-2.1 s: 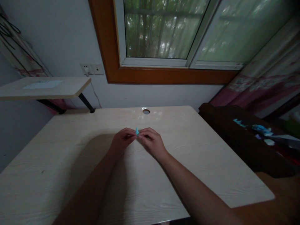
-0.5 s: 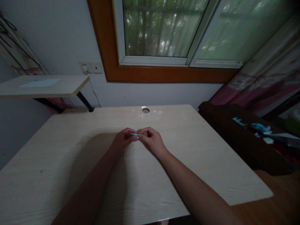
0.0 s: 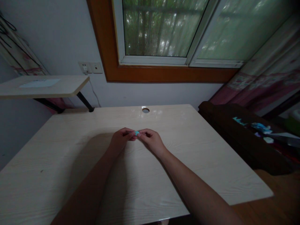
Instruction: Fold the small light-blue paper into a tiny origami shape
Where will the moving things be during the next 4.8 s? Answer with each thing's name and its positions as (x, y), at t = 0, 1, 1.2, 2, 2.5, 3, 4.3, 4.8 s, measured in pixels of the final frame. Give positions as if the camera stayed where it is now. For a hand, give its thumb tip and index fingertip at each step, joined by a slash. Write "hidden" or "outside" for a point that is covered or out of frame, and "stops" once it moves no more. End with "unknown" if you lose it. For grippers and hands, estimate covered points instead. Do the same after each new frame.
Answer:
left hand: (136, 132)/(134, 132) (138, 136)/(138, 139) (138, 137)/(138, 140) (139, 138)/(140, 142) (139, 139)/(139, 141) (137, 136)/(138, 138) (136, 135)/(137, 137) (137, 135)/(136, 136)

